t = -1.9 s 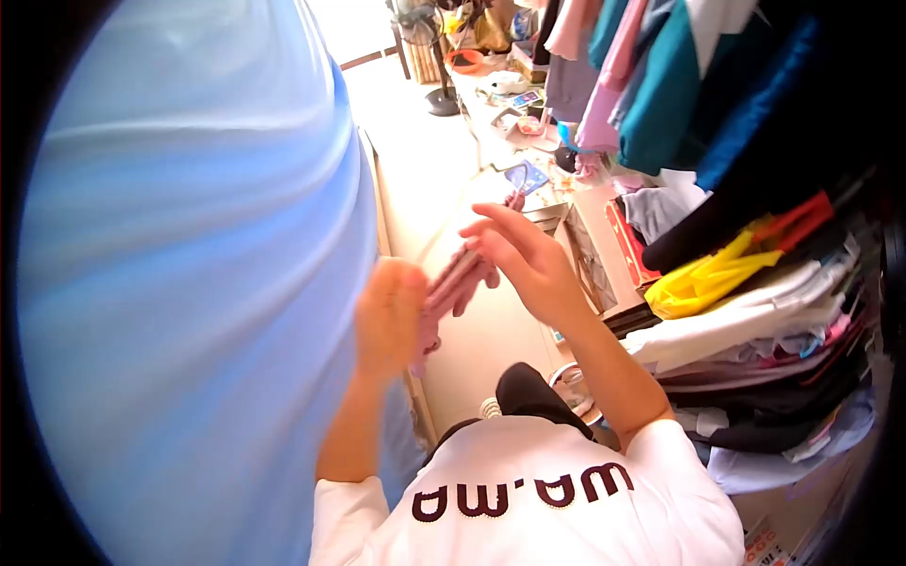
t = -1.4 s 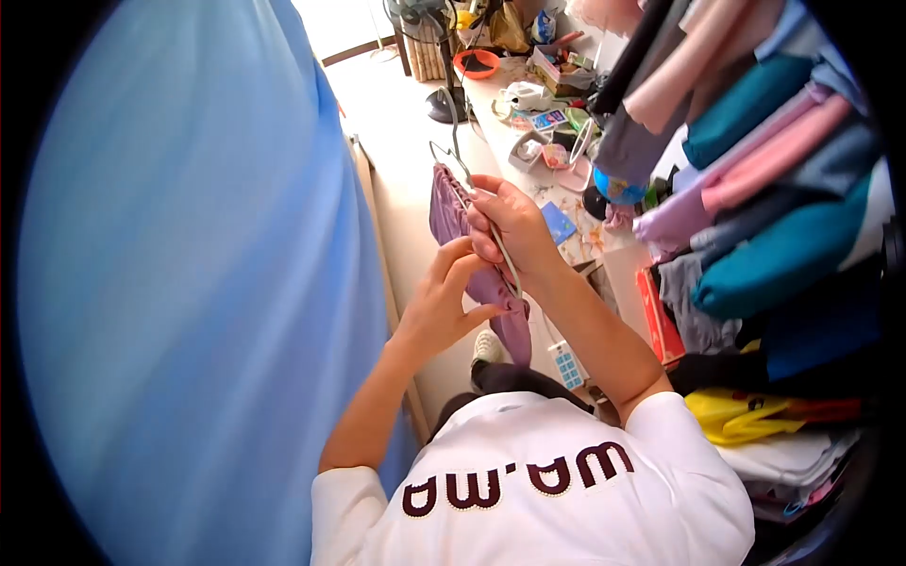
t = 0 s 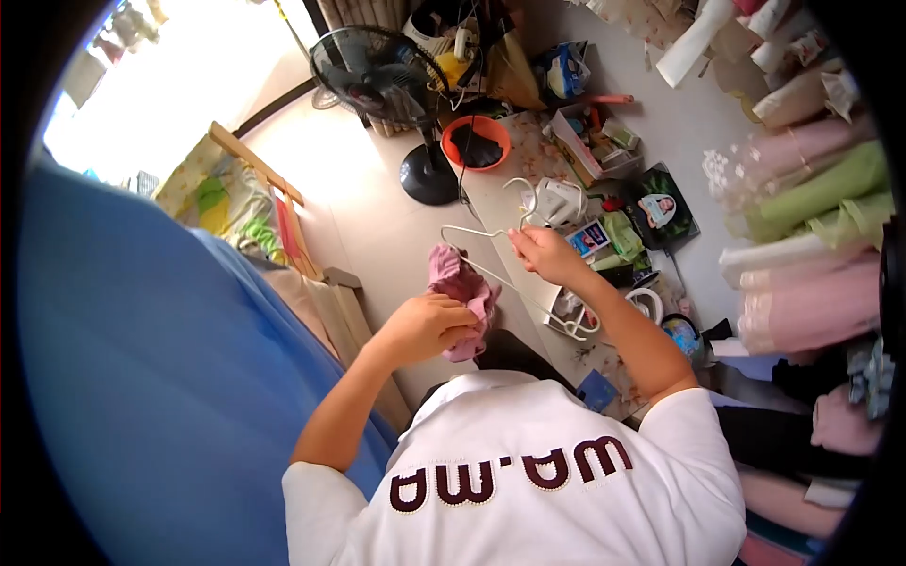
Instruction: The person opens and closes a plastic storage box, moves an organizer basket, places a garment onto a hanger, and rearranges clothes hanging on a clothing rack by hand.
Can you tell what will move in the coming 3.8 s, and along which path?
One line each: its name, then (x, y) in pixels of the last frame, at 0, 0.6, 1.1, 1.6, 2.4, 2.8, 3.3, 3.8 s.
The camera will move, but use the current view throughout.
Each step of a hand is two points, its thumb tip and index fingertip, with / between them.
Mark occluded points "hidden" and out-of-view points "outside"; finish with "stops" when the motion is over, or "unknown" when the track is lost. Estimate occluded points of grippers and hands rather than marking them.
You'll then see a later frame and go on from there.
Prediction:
pink pants: (462, 294) (465, 208) (456, 180) (434, 116) (511, 62) outside outside outside
white plastic hanger: (515, 266) (548, 224) (496, 200) (458, 128) (543, 41) outside outside outside
left hand: (470, 331)/(471, 327) (464, 236)/(470, 234) (461, 224)/(467, 224) (443, 163)/(448, 155) (489, 42)/(501, 34) outside outside unknown
right hand: (512, 232)/(524, 256) (552, 185)/(558, 206) (484, 167)/(480, 182) (455, 124)/(458, 139) (586, 77)/(601, 60) (677, 56)/(703, 38) outside/(717, 3) outside

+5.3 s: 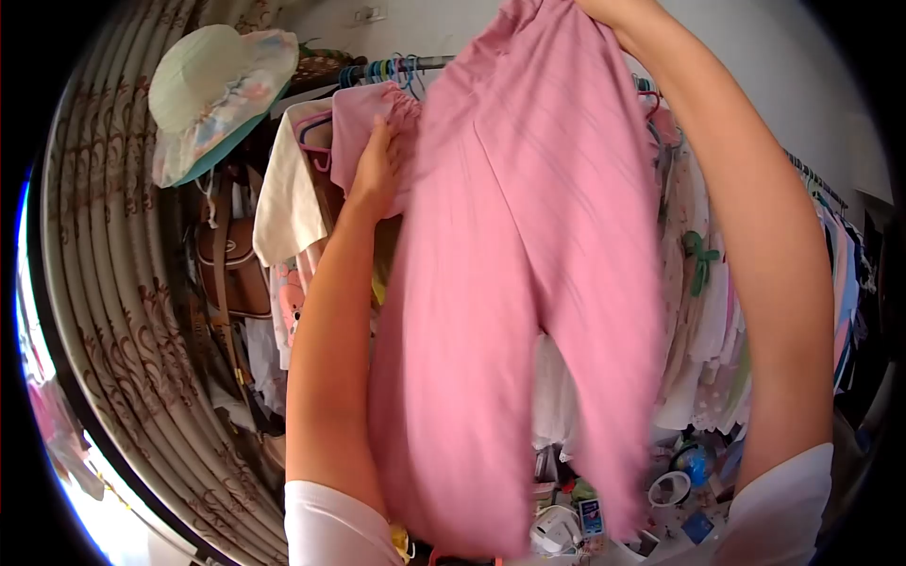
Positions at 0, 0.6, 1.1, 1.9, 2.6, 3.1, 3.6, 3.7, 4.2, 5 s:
pink pants: (524, 255) (468, 207) (484, 220) (489, 229) (525, 279) stops
white plastic hanger: hidden (456, 75) (486, 85) hidden hidden hidden hidden hidden hidden hidden
pink shorts: (371, 127) (389, 147) (390, 143) (368, 152) (405, 170) (490, 132) (513, 132) (511, 135) hidden hidden
olive green garment: hidden (395, 248) (395, 248) (395, 248) (395, 248) (457, 169) (474, 171) (474, 173) (491, 202) (494, 221)
purple top: hidden (419, 299) (419, 299) (419, 299) (419, 299) (428, 203) (435, 208) (441, 209) (490, 159) (490, 137)
cream short-sleeved top: (290, 191) (290, 191) (290, 191) (290, 191) (299, 179) (318, 180) (324, 193) (338, 198) (381, 167) (418, 164)
left hand: (384, 116)/(406, 123) (393, 150)/(384, 148) (394, 148)/(381, 147) (367, 235)/(371, 212) (345, 154)/(344, 136) (337, 134)/(329, 112) (352, 121)/(334, 121) (365, 120)/(347, 118) (382, 145)/(374, 109) (409, 148)/(390, 121)
right hand: outside (485, 98)/(489, 87) (505, 89)/(498, 76) (512, 19)/(504, 29) (374, 119)/(349, 105) (490, 102)/(484, 101) (513, 99)/(507, 91) (504, 102)/(499, 90) (528, 124)/(527, 121) (523, 119)/(483, 110)

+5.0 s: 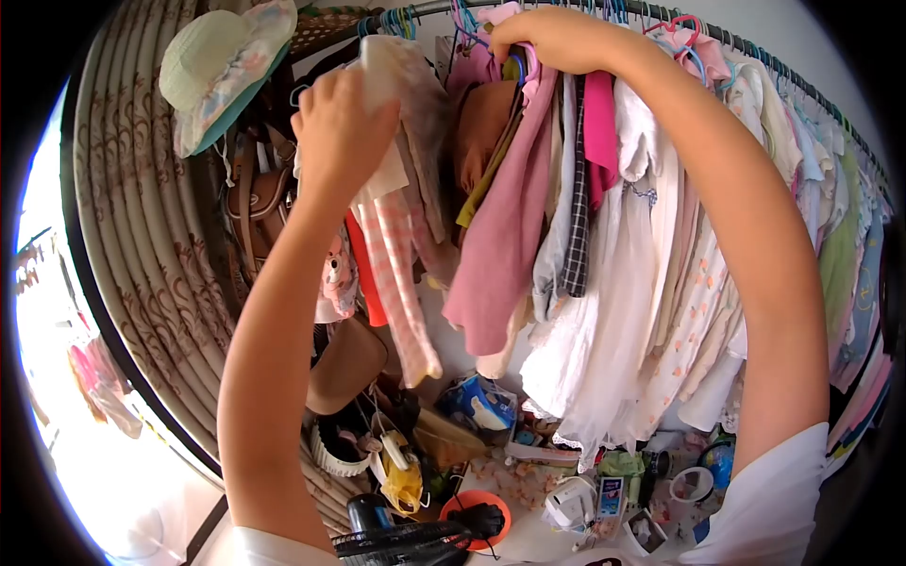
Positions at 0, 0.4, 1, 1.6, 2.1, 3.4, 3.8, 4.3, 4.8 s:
olive green garment: (493, 163) (483, 204) hidden hidden hidden hidden hidden hidden hidden
cream short-sleeved top: (389, 106) (505, 94) (501, 123) (476, 91) (489, 83) (505, 101) (343, 142) stops
left hand: (389, 90)/(366, 67) (466, 122)/(448, 99) (477, 169)/(476, 147) (508, 192)/(504, 167) (392, 168)/(374, 144) (425, 213)/(417, 176) (499, 134)/(519, 88) (510, 141)/(509, 127) (473, 135)/(480, 112)
right hand: (529, 48)/(483, 43) (545, 42)/(517, 49) (505, 71)/(500, 74) (439, 136)/(408, 138) (463, 129)/(408, 130) (479, 141)/(470, 142) (593, 77)/(565, 58) (719, 92)/(699, 79) (688, 65)/(675, 57)

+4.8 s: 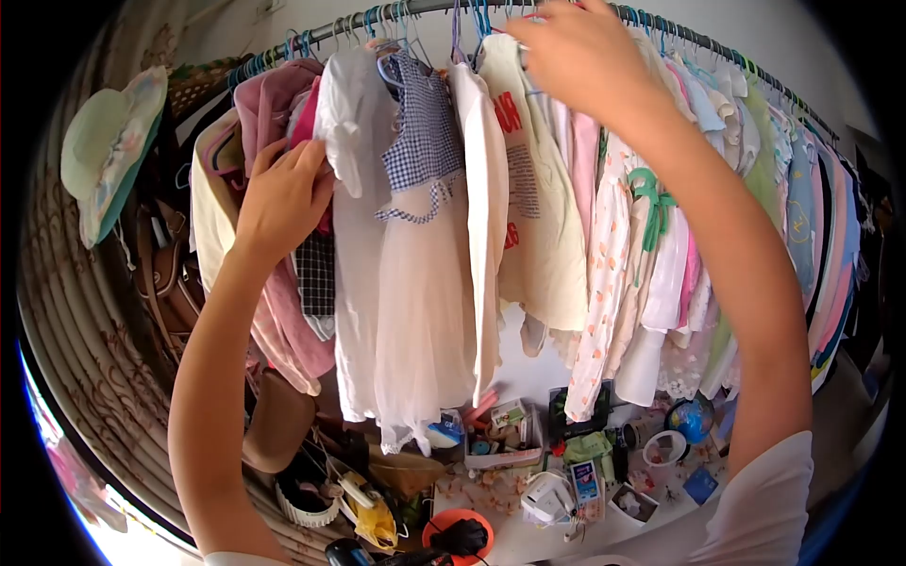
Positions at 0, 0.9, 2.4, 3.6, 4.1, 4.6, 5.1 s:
blue plastic hanger: hidden (412, 90) (317, 180) (469, 517) (498, 536) (484, 535) (479, 521)
gingham and tulle dress: (422, 241) (498, 262) (400, 298) stops
cream shirt with red lettering: (535, 184) hidden hidden (535, 215) (483, 202) (495, 206) (445, 229)
left hand: (322, 177)/(324, 153) (339, 202)/(351, 196) (280, 122)/(311, 111) (467, 534)/(486, 519) (498, 549)/(515, 534) (481, 548)/(494, 540) (476, 537)/(488, 531)
right hand: (531, 45)/(515, 40) (499, 146)/(493, 147) (361, 310)/(367, 293) (453, 89)/(456, 82) (444, 52)/(447, 50) (464, 48)/(469, 43) (383, 107)/(401, 102)

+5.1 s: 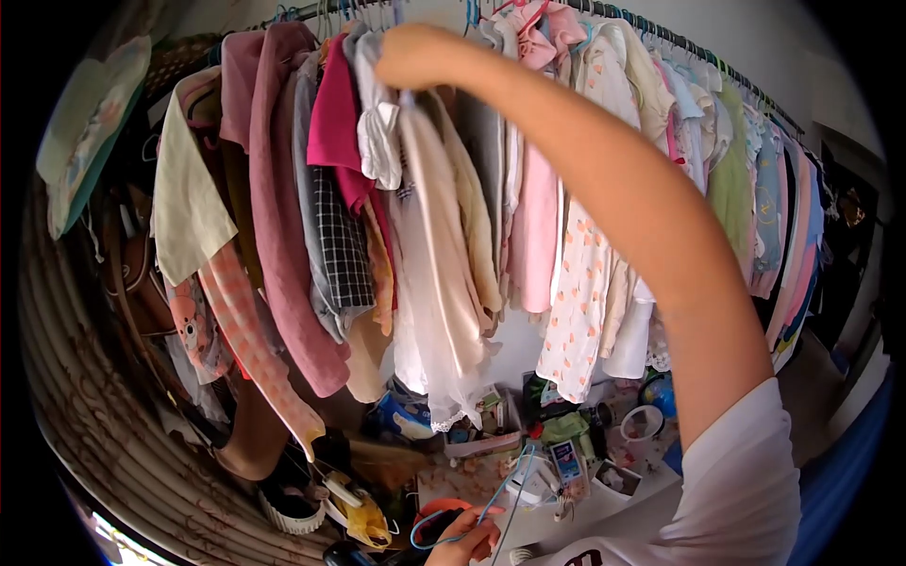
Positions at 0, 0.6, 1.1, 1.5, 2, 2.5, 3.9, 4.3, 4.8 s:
blue plastic hanger: (493, 502) (503, 502) (505, 498) (502, 498) (499, 502) (467, 506) (509, 476) (472, 486) (470, 484)
red plastic hanger: hidden hidden (555, 6) (555, 6) (502, 45) (508, 31) (518, 505) (504, 522) (501, 520)
cream shirt with red lettering: (464, 198) (458, 243) stops
pink ruffled top: (537, 198) (537, 198) (537, 198) (537, 198) (537, 198) (537, 198) (520, 163) (458, 151) (448, 116)
left hand: (488, 521)/(499, 513) (497, 519)/(508, 511) (497, 517)/(508, 510) (495, 519)/(505, 512) (496, 516)/(496, 493) (480, 493)/(493, 514) (546, 476)/(551, 461) (508, 473)/(512, 460) (502, 473)/(508, 461)
right hand: (389, 79)/(404, 76) (431, 38)/(440, 38) (478, 31)/(482, 33) (385, 47)/(388, 52) outside outside (514, 7)/outside (428, 18)/(418, 14) (530, 25)/(517, 15)

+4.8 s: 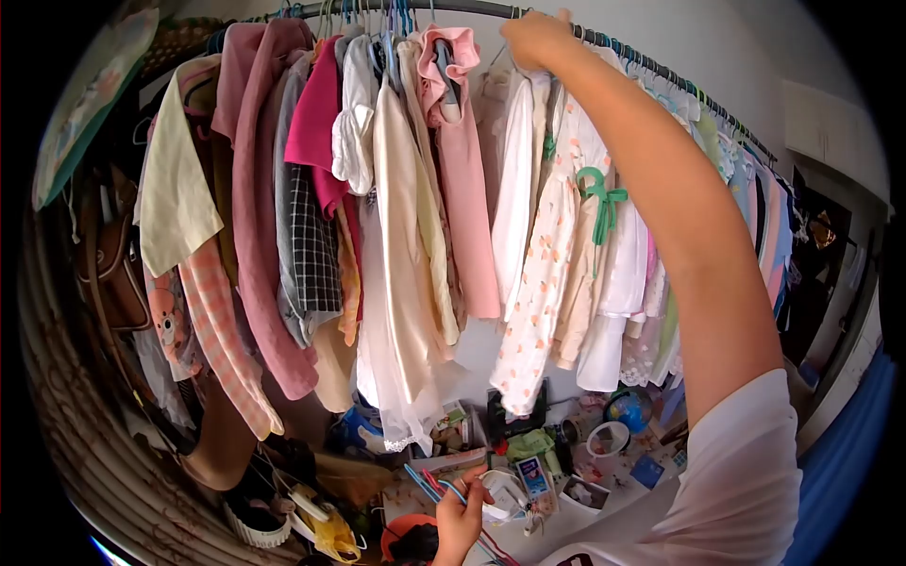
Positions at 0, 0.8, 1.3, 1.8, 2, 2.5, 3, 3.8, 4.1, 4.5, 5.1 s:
blue plastic hanger: (446, 495) (470, 489) (471, 485) (471, 484) (470, 483) (477, 473) (486, 465) (479, 479) (465, 517) (454, 518) (461, 510)
red plastic hanger: (478, 531) (498, 529) (500, 527) (500, 528) (498, 526) (508, 508) (520, 483) (496, 478) (485, 511) (467, 517) (477, 508)
pale blue plastic hanger: hidden hidden hidden (557, 100) (556, 94) (563, 66) (725, 151) (477, 467) (475, 497) (459, 507) (465, 502)
pale green plastic hanger: hidden hidden hidden (608, 127) (608, 127) (608, 127) (608, 127) (608, 127) (608, 127) (598, 114) (665, 140)
floral garment with green bow: (559, 226) (544, 218) (507, 208) stops
beige pants: (583, 276) (583, 276) (563, 219) (540, 240) stops
left hand: (478, 483)/(483, 472) (498, 475)/(503, 466) (502, 475)/(507, 464) (499, 474)/(504, 465) (500, 474)/(499, 456) (530, 462)/(510, 423) (518, 434)/(486, 395) (546, 440)/(549, 425) (519, 468)/(522, 452) (505, 475)/(506, 461) (518, 472)/(518, 456)
right hand: (525, 49)/(513, 37) (498, 50)/(503, 49) (565, 81)/(561, 74) (558, 51)/(559, 51) (555, 43)/(556, 47) (583, 32)/(580, 33) (785, 192)/(773, 169) (601, 128)/(592, 113) (567, 66)/(566, 64) (547, 55)/(559, 56) (650, 112)/(643, 100)

